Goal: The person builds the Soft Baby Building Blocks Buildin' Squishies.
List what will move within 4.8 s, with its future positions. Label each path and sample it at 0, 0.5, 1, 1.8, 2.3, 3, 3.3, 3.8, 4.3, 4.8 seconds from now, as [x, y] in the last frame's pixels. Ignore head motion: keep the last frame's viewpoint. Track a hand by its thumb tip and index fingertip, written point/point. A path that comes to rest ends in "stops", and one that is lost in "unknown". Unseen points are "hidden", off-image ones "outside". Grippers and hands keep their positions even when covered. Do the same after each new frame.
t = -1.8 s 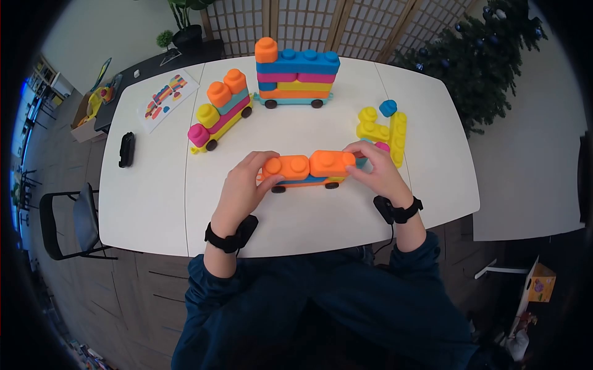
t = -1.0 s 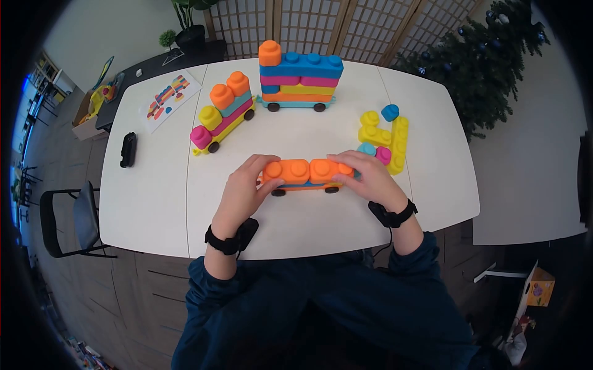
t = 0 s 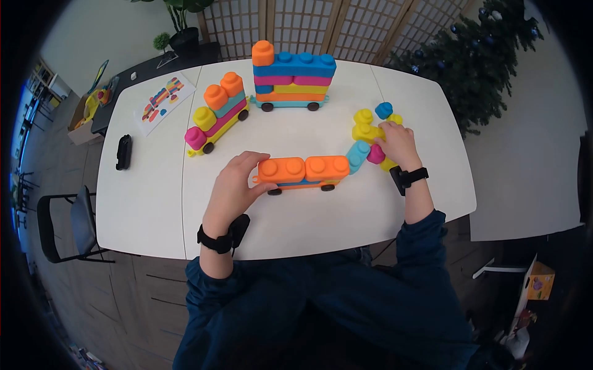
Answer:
yellow two-stud block: [368, 132] [367, 123] [284, 163] [282, 164] [284, 169] stops
yellow one-stud block: [363, 117] [363, 117] [363, 117] [363, 117] [363, 117] [361, 116] [335, 145] [321, 165] stops
left hand: [274, 184]/[266, 155] [273, 182]/[266, 156] [273, 182]/[262, 153] [276, 177]/[266, 150] [282, 171]/[275, 149] [282, 171]/[275, 150] [281, 171]/[275, 150] [280, 171]/[275, 149] [280, 172]/[274, 145] [278, 170]/[276, 150]
right hand: [377, 137]/[380, 126] [377, 123]/[381, 116] [298, 161]/[298, 146] [295, 170]/[294, 152] [362, 116]/[365, 100] [364, 114]/[369, 105] [345, 149]/[341, 131] [326, 167]/[323, 152] [324, 167]/[321, 149] [382, 101]/[387, 97]

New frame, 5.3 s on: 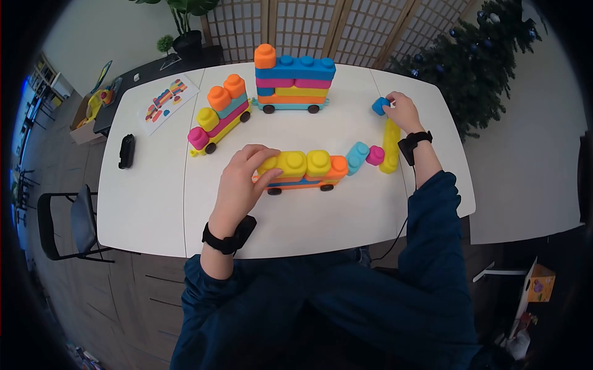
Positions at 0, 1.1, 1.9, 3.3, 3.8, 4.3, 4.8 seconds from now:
blue one-stud block: [381, 105] [339, 160] [337, 171] stops
long yellow four-stud block: [390, 145] [390, 145] [390, 144] [303, 152] stops
left hand: [278, 169]/[275, 151] [273, 166]/[272, 148] [272, 168]/[267, 142] [262, 158]/[260, 131] [265, 159]/[263, 136] [265, 159]/[261, 137] [270, 159]/[266, 132]
right hand: [382, 106]/[386, 100] [343, 164]/[337, 147] [381, 143]/[389, 127] [328, 163]/[319, 135] [328, 165]/[316, 137] [325, 165]/[315, 137] [361, 152]/[355, 137]

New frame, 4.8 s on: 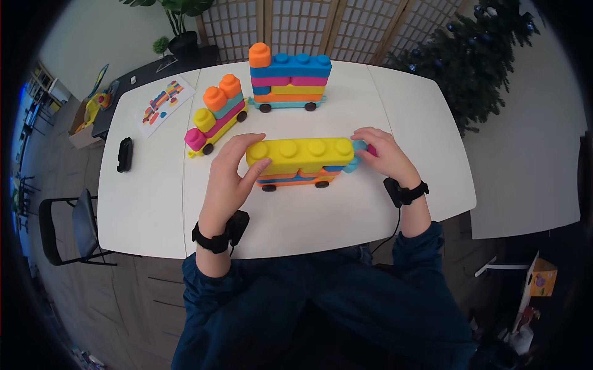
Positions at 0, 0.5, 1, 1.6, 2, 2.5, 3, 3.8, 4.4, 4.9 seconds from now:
orange wheeled block wagon: [295, 180] [296, 181] [295, 181] [296, 181] [295, 181] [296, 181] [296, 180] [297, 180] [355, 137] [356, 129]
orange two-stud block: [317, 174] [317, 174] [317, 174] [317, 174] [317, 174] [317, 174] [317, 174] [319, 174] [373, 142] [374, 135]
yellow two-stud block: [278, 170] [278, 170] [278, 170] [278, 170] [278, 170] [278, 170] [278, 170] [282, 171] [351, 115] [356, 104]
yellow one-stud block: [311, 169] [311, 169] [311, 169] [311, 169] [311, 169] [311, 169] [311, 169] [314, 170] [372, 130] [373, 120]
blue one-stud block: [333, 168] [333, 168] [333, 168] [333, 168] [333, 168] [333, 168] [333, 168] [336, 169] [387, 142] [387, 132]
long yellow four-stud block: [300, 153] [301, 153] [299, 158] [300, 162] [300, 164] [300, 164] [300, 163] [300, 163] [366, 117] [371, 107]
light blue two-stud block: [357, 153] [361, 134] [309, 132] [302, 145] [303, 145] [303, 145] [303, 145] [303, 144] [377, 102] [381, 91]
pink one-stud block: [372, 150] [372, 150] [372, 150] [372, 150] [372, 150] [372, 146] [353, 140] [348, 144] [407, 124] [405, 113]
right hand: [359, 149]/[353, 134] [373, 133]/[374, 123] [322, 135]/[332, 119] [312, 148]/[322, 131] [359, 136]/[361, 116] [370, 152]/[370, 133] [355, 150]/[350, 117] [331, 182]/[324, 154] [370, 153]/[374, 135] [373, 146]/[378, 134]

